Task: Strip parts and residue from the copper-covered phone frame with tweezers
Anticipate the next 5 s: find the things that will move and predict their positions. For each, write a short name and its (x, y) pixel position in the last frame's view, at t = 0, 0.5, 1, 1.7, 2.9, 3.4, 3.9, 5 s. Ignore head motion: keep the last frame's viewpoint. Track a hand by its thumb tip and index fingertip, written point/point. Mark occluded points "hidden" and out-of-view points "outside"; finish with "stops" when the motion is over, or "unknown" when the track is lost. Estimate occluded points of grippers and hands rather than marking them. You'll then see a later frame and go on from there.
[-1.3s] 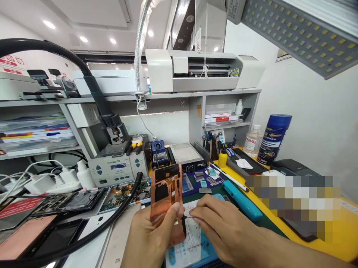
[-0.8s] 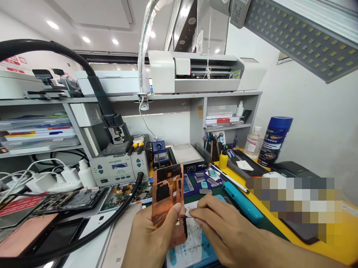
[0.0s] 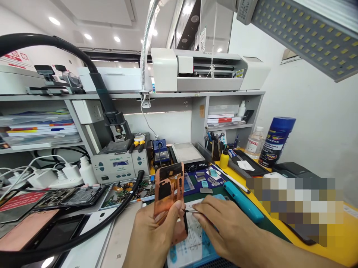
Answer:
copper-covered phone frame: (170, 203) (170, 202) (171, 204) (169, 201) (177, 206) (176, 205) (170, 204) (177, 205)
metal tweezers: (193, 212) (191, 215) (194, 216) (191, 215) (194, 219) (216, 215) (217, 211) (215, 222)
left hand: (185, 201)/(182, 222) (184, 202)/(184, 219) (185, 202)/(180, 225) (185, 201)/(186, 219) (183, 217)/(189, 209) (182, 212)/(185, 213) (186, 203)/(186, 213) (197, 215)/(185, 233)
right hand: (203, 216)/(195, 218) (206, 217)/(193, 219) (206, 215)/(200, 223) (204, 220)/(192, 224) (202, 221)/(195, 223) (207, 224)/(194, 217) (210, 222)/(194, 218) (206, 228)/(224, 242)

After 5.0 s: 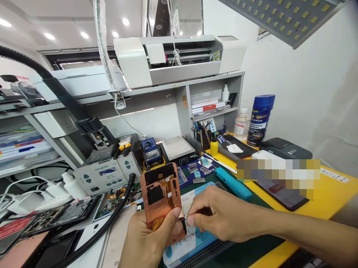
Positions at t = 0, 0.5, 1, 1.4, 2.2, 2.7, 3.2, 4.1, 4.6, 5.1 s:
metal tweezers: (202, 212) (202, 217) (187, 221) (186, 219) (189, 220) (190, 221) (200, 221) (206, 206) (198, 207) (202, 209)
left hand: (183, 209)/(174, 228) (183, 208)/(179, 221) (184, 210)/(182, 218) (182, 211)/(177, 229) (182, 212)/(179, 221) (182, 215)/(181, 226) (180, 214)/(180, 227) (180, 207)/(179, 212) (176, 205)/(182, 206) (180, 209)/(184, 229)
right hand: (194, 220)/(211, 230) (193, 221)/(208, 233) (191, 223)/(195, 240) (189, 224)/(197, 237) (195, 223)/(196, 230) (190, 225)/(201, 240) (192, 224)/(190, 233) (197, 216)/(190, 219) (190, 213)/(211, 222) (190, 214)/(194, 230)

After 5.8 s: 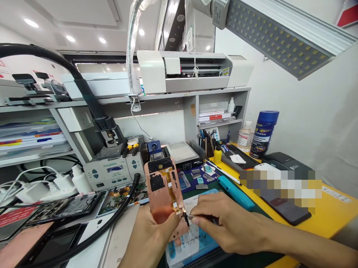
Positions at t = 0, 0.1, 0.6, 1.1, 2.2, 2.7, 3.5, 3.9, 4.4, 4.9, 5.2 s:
metal tweezers: (204, 217) (204, 217) (197, 215) (194, 214) (197, 210) (202, 214) (201, 209) (201, 210) (196, 212) (191, 209) (193, 212)
left hand: (187, 207)/(186, 228) (188, 208)/(185, 229) (187, 208)/(183, 232) (189, 207)/(185, 232) (187, 205)/(185, 221) (189, 207)/(185, 220) (187, 202)/(186, 216) (185, 202)/(183, 209) (189, 204)/(184, 212) (185, 204)/(182, 200) (185, 206)/(182, 209)
right hand: (197, 220)/(198, 232) (197, 220)/(196, 231) (198, 219)/(192, 222) (206, 215)/(195, 216) (198, 213)/(194, 216) (199, 215)/(192, 219) (204, 212)/(191, 213) (204, 213)/(192, 214) (202, 213)/(192, 214) (197, 206)/(189, 204) (196, 217)/(194, 219)

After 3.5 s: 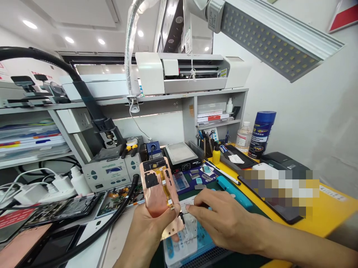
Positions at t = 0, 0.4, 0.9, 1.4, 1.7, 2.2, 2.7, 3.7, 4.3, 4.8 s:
metal tweezers: (199, 209) (199, 209) (194, 212) (190, 209) (192, 212) (188, 213) (188, 213) (187, 212) (186, 215) (192, 214)
left hand: (185, 202)/(185, 216) (183, 202)/(181, 209) (187, 204)/(182, 212) (183, 205)/(181, 200) (183, 206)/(180, 209) (182, 206)/(179, 208) (183, 204)/(179, 208) (181, 204)/(178, 211) (182, 207)/(177, 217) (184, 205)/(179, 217)
right hand: (202, 212)/(189, 213) (202, 213)/(190, 214) (200, 213)/(190, 214) (195, 206)/(187, 204) (194, 216)/(192, 219) (200, 215)/(190, 212) (196, 216)/(192, 220) (201, 215)/(192, 216) (199, 216)/(197, 220) (192, 213)/(196, 225)

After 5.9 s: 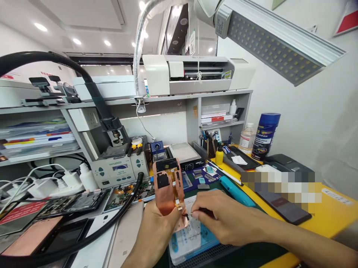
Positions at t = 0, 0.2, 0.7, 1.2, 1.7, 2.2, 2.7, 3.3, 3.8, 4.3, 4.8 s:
copper-covered phone frame: (170, 194) (169, 194) (167, 193) (167, 185) (171, 188) (171, 188) (169, 187) stops
metal tweezers: (200, 213) (192, 215) (194, 216) (201, 211) (198, 213) (209, 201) (198, 207) (197, 208) (210, 201) (193, 208) (195, 210)
left hand: (187, 202)/(180, 220) (187, 202)/(179, 221) (186, 200)/(184, 209) (187, 200)/(188, 202) (186, 200)/(185, 218) stops
right hand: (197, 213)/(200, 224) (199, 216)/(194, 222) (200, 217)/(193, 221) (198, 215)/(192, 218) (196, 215)/(198, 220) (201, 206)/(196, 209) (196, 211)/(194, 213) (199, 208)/(201, 215) (200, 209)/(195, 214) (196, 210)/(188, 214) (196, 209)/(188, 213)

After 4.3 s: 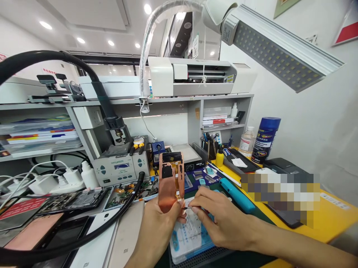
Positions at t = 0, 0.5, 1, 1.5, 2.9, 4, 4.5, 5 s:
copper-covered phone frame: (171, 187) (170, 187) (170, 187) (167, 186) (161, 208) (186, 227) (185, 229) (182, 199)
metal tweezers: (195, 208) (196, 209) (206, 204) (207, 201) (221, 202) (238, 211) (235, 218) (218, 190)
left hand: (185, 199)/(185, 213) (186, 198)/(186, 215) (185, 198)/(185, 214) (184, 195)/(183, 208) (194, 212)/(191, 202) (199, 218)/(189, 201) (192, 210)/(178, 187) (200, 208)/(202, 220)
right hand: (197, 210)/(189, 213) (197, 209)/(189, 213) (202, 208)/(197, 217) (202, 203)/(200, 210) (212, 203)/(206, 213) (224, 216)/(210, 217) (222, 227)/(207, 224) (204, 200)/(209, 211)

